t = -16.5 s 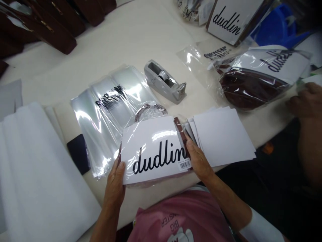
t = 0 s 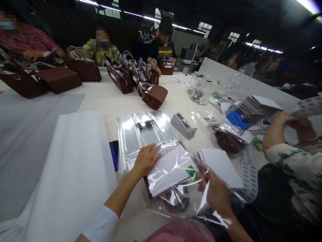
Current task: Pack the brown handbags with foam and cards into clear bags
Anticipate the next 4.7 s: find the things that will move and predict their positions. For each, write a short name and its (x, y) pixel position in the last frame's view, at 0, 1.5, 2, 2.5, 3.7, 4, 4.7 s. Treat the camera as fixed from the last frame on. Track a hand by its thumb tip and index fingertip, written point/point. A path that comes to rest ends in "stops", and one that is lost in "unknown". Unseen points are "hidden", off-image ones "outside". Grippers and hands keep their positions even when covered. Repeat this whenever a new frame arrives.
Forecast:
brown handbag with white dudlin card in clear bag: (171, 173) (165, 162) (168, 160) (165, 139) (167, 143) (166, 145) (163, 144)
left hand: (159, 155)/(160, 147) (172, 185)/(177, 176) (200, 178)/(197, 179) (186, 155)/(189, 153) (184, 159)/(187, 142) (182, 158)/(185, 142) (185, 171)/(179, 155)
right hand: (196, 173)/(198, 167) (201, 181)/(192, 177) unknown

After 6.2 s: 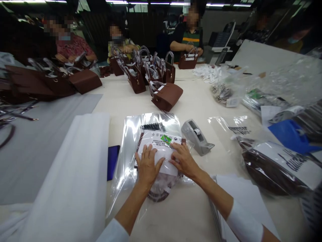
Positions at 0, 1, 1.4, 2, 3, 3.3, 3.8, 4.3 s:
brown handbag with white dudlin card in clear bag: (161, 156) (161, 154) (160, 155) (155, 158) (157, 158) (159, 157) (143, 169) (142, 169)
left hand: (161, 158)/(157, 151) (160, 157)/(156, 151) (160, 158)/(156, 151) (158, 160)/(154, 153) (158, 161)/(154, 152) (159, 162)/(154, 152) (110, 178)/(112, 175) (118, 192)/(124, 195)
right hand: (170, 160)/(172, 160) (207, 137)/(209, 141) unknown

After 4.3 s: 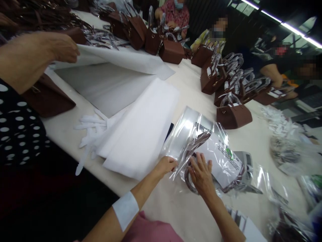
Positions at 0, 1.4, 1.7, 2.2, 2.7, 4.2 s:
brown handbag with white dudlin card in clear bag: (215, 161) (215, 163) (218, 161) (216, 163) (219, 163) (220, 170)
left hand: (180, 160)/(177, 164) (175, 158)/(173, 161) (186, 157)/(183, 160) (177, 149)/(177, 152) (184, 150)/(182, 154) (196, 176)/(194, 177)
right hand: (192, 168)/(190, 159) (186, 167)/(188, 159) (185, 167)/(187, 159) (186, 167)/(187, 160) (176, 182)/(186, 166) (204, 199)/(198, 191)

